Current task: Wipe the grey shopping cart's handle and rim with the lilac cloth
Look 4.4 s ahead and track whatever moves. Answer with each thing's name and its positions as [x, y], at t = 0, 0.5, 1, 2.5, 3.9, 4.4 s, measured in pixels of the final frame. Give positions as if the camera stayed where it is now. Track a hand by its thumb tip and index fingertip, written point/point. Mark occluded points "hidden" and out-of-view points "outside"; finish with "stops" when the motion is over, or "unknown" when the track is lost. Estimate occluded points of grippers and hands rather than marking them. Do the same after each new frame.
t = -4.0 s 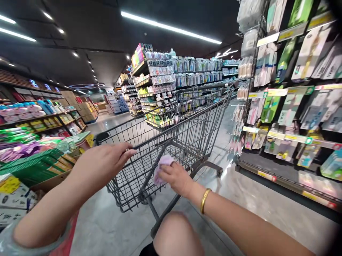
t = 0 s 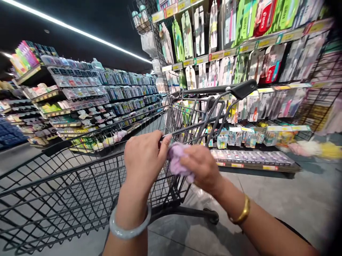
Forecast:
grey shopping cart: [131, 169] [137, 171] [136, 164] [147, 164] [147, 164] [143, 166]
lilac cloth: [180, 160] [194, 146] [169, 172] [171, 164] [171, 195] [149, 189]
left hand: [171, 137]/[161, 145] [174, 137]/[160, 144] [173, 137]/[160, 144] [181, 179]/[168, 144] [163, 197]/[166, 189] [146, 191]/[144, 183]
right hand: [184, 165]/[182, 161] [194, 151]/[195, 145] [169, 178]/[167, 179] [172, 171]/[167, 163] [169, 171]/[158, 166] [159, 183]/[155, 181]

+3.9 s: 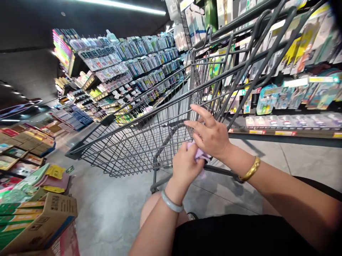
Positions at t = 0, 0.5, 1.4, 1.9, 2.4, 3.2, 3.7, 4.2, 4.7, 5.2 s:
grey shopping cart: [174, 128] [171, 129] [171, 129] [173, 130] [176, 128] [178, 128] [171, 135] [166, 134] [157, 139] [149, 138]
lilac cloth: [200, 153] [179, 146] [161, 142] [172, 153] [175, 160] [173, 161] [162, 155] [158, 159] [139, 159] [133, 163]
left hand: [192, 154]/[195, 147] [177, 148]/[174, 141] [164, 145]/[161, 134] [169, 158]/[174, 149] [173, 165]/[179, 161] [170, 165]/[175, 162] [161, 159]/[166, 156] [157, 164]/[157, 158] [139, 162]/[136, 154] [137, 162]/[125, 155]
right hand: [197, 131]/[186, 126] [188, 143]/[183, 141] [186, 146]/[184, 142] [188, 146]/[185, 143] [189, 146]/[185, 143] [189, 146]/[183, 141] [189, 148]/[184, 141] [188, 147]/[183, 140] [188, 149]/[183, 142] [149, 158]/[142, 151]

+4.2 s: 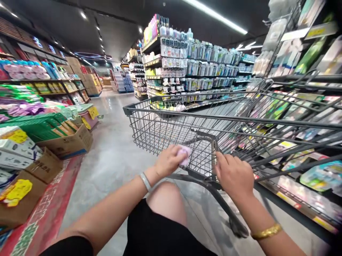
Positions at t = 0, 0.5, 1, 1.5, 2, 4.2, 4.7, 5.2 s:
grey shopping cart: [203, 139] [195, 138] [186, 131] [177, 134] [176, 133] stops
lilac cloth: [184, 154] [170, 144] [166, 144] [164, 143] [159, 143] hidden hidden hidden
left hand: [181, 157]/[184, 153] [168, 146]/[170, 139] [168, 145]/[165, 134] [166, 146]/[162, 138] [160, 143]/[155, 138] unknown
right hand: [218, 163]/[217, 153] [224, 165]/[222, 156] [180, 149]/[178, 139] stops

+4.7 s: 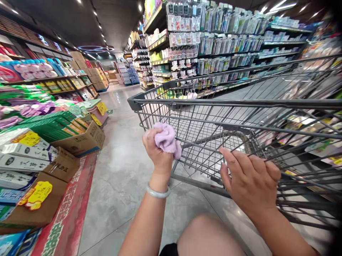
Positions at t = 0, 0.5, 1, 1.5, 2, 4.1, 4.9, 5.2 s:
grey shopping cart: [219, 134] [218, 131] [220, 135] [229, 132] [233, 130] outside [328, 139] outside
lilac cloth: hidden hidden [186, 161] [193, 174] [244, 176] hidden hidden hidden
right hand: [225, 162]/[223, 148] [225, 162]/[223, 148] [226, 163]/[222, 148] [226, 165]/[222, 148] [243, 186]/[232, 177] unknown

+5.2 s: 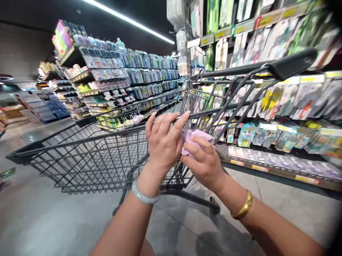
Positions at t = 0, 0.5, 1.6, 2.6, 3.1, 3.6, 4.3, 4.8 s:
grey shopping cart: [147, 149] [149, 146] [155, 146] [151, 147] [149, 147] [148, 147] [148, 144] [160, 142]
lilac cloth: [197, 142] [194, 143] [184, 159] [198, 142] [199, 136] [205, 130] [196, 142] [205, 133]
left hand: [181, 129]/[190, 113] [184, 135]/[187, 123] [179, 141]/[186, 131] [178, 141]/[180, 140] [178, 142]/[180, 141] [176, 141]/[180, 140] [170, 139]/[173, 129] [194, 126]/[194, 100]
right hand: [189, 151]/[184, 153] [185, 155]/[182, 157] [179, 170]/[177, 171] [190, 156]/[185, 157] [192, 150]/[188, 150] [195, 146]/[190, 146] [195, 148]/[190, 149] [196, 143]/[192, 143]

